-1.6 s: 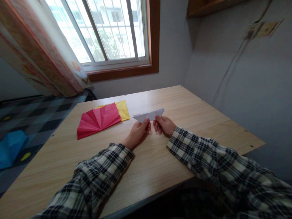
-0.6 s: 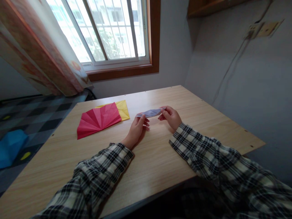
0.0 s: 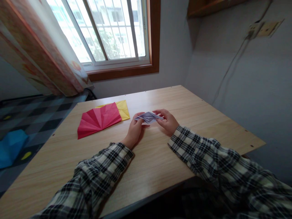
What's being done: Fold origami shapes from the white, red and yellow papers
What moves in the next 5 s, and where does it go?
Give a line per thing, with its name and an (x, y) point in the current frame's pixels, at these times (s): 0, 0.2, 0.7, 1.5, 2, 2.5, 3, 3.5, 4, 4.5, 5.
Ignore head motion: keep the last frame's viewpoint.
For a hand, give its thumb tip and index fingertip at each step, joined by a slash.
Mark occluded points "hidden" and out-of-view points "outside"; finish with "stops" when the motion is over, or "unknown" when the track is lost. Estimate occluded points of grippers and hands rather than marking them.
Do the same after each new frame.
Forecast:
white origami paper boat: (149, 117) (150, 119) (151, 120) (149, 121) (144, 117) (145, 118) (147, 117) (147, 117) (149, 119) (150, 123) (152, 124)
left hand: (146, 117)/(146, 114) (147, 118)/(147, 116) (150, 120)/(150, 118) (151, 121)/(149, 120) (145, 118)/(143, 116) (146, 118)/(144, 117) (148, 120)/(146, 117) (143, 119)/(143, 113) (145, 120)/(146, 118) (147, 124)/(148, 124) (147, 125)/(149, 125)
right hand: (156, 119)/(152, 113) (155, 124)/(150, 116) (153, 122)/(151, 118) (152, 121)/(150, 120) (154, 121)/(154, 118) (155, 119)/(152, 118) (155, 118)/(151, 116) (155, 119)/(151, 116) (154, 120)/(152, 120) (154, 123)/(151, 124) (155, 127)/(152, 125)

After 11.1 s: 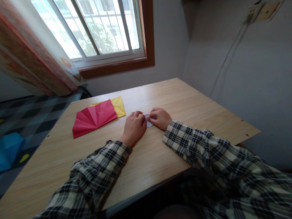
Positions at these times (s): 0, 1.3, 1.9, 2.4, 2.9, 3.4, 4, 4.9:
white origami paper boat: (149, 120) (146, 118) (157, 99) (170, 96) stops
left hand: (145, 121)/(145, 120) (142, 118)/(143, 119) (131, 111)/(134, 110) (134, 112)/(136, 111) (135, 113)/(136, 111) (135, 114)/(137, 111) (135, 114)/(137, 112) (112, 120)/(109, 116)
right hand: (147, 119)/(149, 121) (154, 118)/(152, 118) (166, 101)/(165, 102) (178, 97)/(175, 95) (178, 99)/(175, 95) (177, 98)/(176, 97) (179, 98)/(177, 94) (178, 97)/(173, 94)

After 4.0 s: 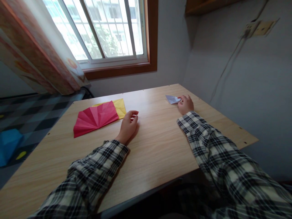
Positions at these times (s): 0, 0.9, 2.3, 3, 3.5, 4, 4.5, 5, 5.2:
red paper sheet: (96, 118) (94, 116) (147, 121) (151, 123) stops
left hand: (137, 116)/(138, 114) (113, 120)/(111, 117) (136, 136)/(144, 137) (131, 137)/(139, 128) (136, 139)/(145, 128) (139, 131)/(143, 130) (140, 130)/(140, 122) (138, 124)/(136, 116) (138, 124)/(136, 116)
right hand: (180, 103)/(177, 99) (179, 102)/(174, 98) (166, 111)/(161, 108) (165, 111)/(162, 112) (150, 121)/(145, 118) (144, 129)/(143, 120) stops

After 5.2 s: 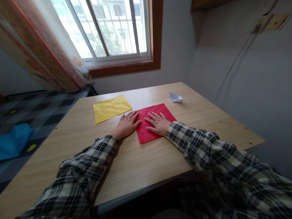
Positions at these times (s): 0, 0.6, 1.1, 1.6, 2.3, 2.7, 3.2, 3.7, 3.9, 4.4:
red paper sheet: (153, 122) (152, 124) (152, 124) (153, 124) (153, 124) (154, 121) (151, 116) (151, 112) (151, 111) (148, 103)
right hand: (146, 128)/(145, 118) (150, 126)/(145, 119) (154, 126)/(148, 119) (158, 124)/(154, 116) (160, 125)/(156, 116) (157, 140)/(150, 132) (159, 129)/(157, 130) (164, 116)/(161, 114) (165, 112)/(162, 105) (171, 99)/(168, 93)

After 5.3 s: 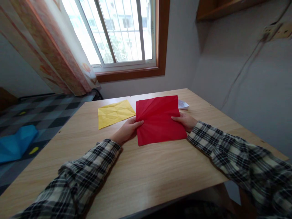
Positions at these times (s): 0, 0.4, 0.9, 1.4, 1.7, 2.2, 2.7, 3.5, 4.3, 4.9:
red paper sheet: (159, 120) (159, 121) (161, 128) (161, 128) (159, 127) (158, 128) (158, 129) (160, 133) (162, 139) (158, 133)
left hand: (146, 122)/(149, 119) (143, 121)/(146, 117) (140, 120)/(144, 120) (145, 123)/(140, 120) (144, 120)/(140, 115) (145, 121)/(142, 114) (146, 118)/(144, 121) (147, 121)/(146, 124) (152, 121)/(149, 124) (144, 116)/(143, 120)
right hand: (170, 118)/(167, 114) (171, 120)/(166, 116) (171, 120)/(170, 118) (172, 120)/(171, 119) (175, 117)/(171, 116) (170, 121)/(165, 117) (169, 121)/(166, 119) (168, 124)/(168, 125) (159, 124)/(160, 128) (164, 121)/(172, 127)

